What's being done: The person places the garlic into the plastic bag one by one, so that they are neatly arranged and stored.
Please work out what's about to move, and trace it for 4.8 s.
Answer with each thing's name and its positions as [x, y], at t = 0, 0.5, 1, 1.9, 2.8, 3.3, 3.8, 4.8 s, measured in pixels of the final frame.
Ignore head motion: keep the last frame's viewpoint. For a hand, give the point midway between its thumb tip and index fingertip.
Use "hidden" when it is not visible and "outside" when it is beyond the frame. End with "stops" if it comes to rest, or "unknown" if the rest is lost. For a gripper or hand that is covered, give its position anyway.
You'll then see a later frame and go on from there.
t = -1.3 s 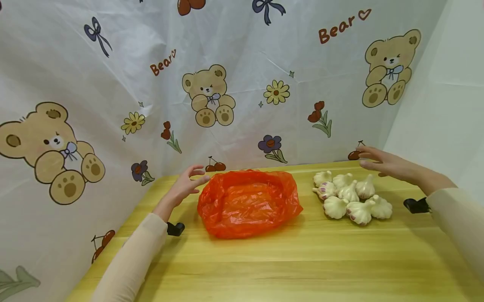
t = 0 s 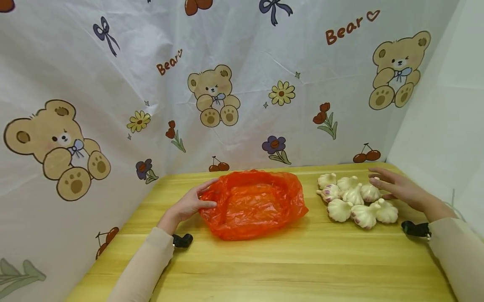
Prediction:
white garlic bulb: [370, 192] [370, 192] [370, 190] [374, 183] [359, 165] [345, 159] [319, 158] [268, 158]
right hand: [376, 175] [372, 179] [370, 185] [374, 185] [358, 168] [343, 163] [317, 163] [267, 165]

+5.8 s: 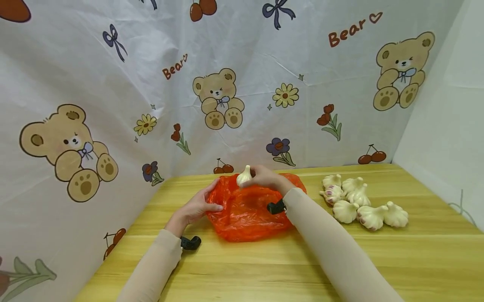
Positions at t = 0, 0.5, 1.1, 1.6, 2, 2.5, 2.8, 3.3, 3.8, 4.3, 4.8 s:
white garlic bulb: [244, 178] [240, 187] [242, 190] stops
right hand: [244, 184] [240, 191] [241, 193] [241, 193] [243, 190] [245, 184] [246, 180] [247, 185] [265, 189] [287, 192] [316, 192]

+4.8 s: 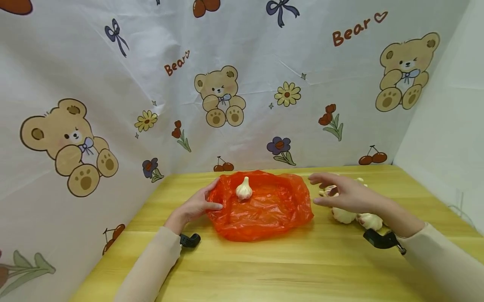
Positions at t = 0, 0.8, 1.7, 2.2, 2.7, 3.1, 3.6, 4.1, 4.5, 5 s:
white garlic bulb: [395, 217] [395, 217] [395, 217] [395, 217] [395, 216] [396, 207] [390, 185] [359, 179] [334, 174] [308, 169]
right hand: [316, 191] [343, 187] [380, 191] [389, 205] [391, 216] [393, 209] [386, 187] [356, 180] [332, 176] [307, 174]

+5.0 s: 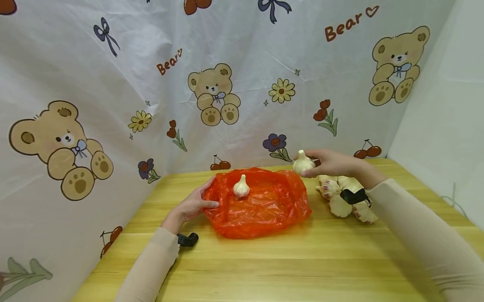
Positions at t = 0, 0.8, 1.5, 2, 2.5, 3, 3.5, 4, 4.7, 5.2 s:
white garlic bulb: [304, 164] [273, 161] [258, 171] [256, 181] [258, 184] [255, 185] stops
right hand: [303, 170] [272, 166] [258, 178] [258, 188] [259, 188] [257, 188] [261, 184] [269, 180] [295, 184] [311, 188]

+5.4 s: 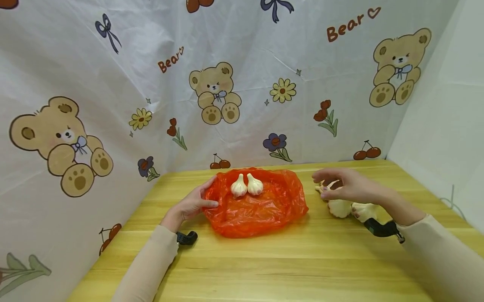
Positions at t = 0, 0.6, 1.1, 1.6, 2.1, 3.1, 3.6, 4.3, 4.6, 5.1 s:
white garlic bulb: [365, 211] [365, 211] [365, 211] [366, 213] [368, 214] [374, 207] [370, 199] [350, 190] [343, 183] [324, 176]
right hand: [320, 189] [353, 190] [364, 200] [367, 207] [369, 214] [375, 205] [371, 198] [356, 192] [350, 185] [330, 178]

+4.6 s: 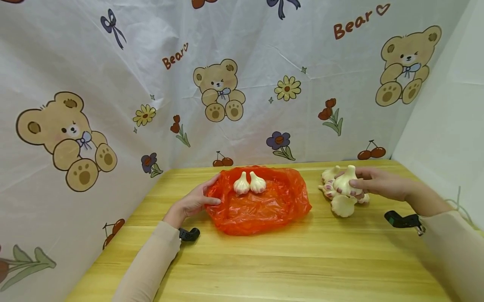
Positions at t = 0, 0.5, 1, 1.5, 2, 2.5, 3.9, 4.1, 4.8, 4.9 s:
white garlic bulb: [347, 182] [328, 175] [308, 170] [289, 167] [272, 165] [268, 172] [276, 184] stops
right hand: [354, 185] [334, 177] [312, 174] [290, 169] [271, 167] [270, 174] [276, 179] [276, 177] [282, 175] [283, 176]

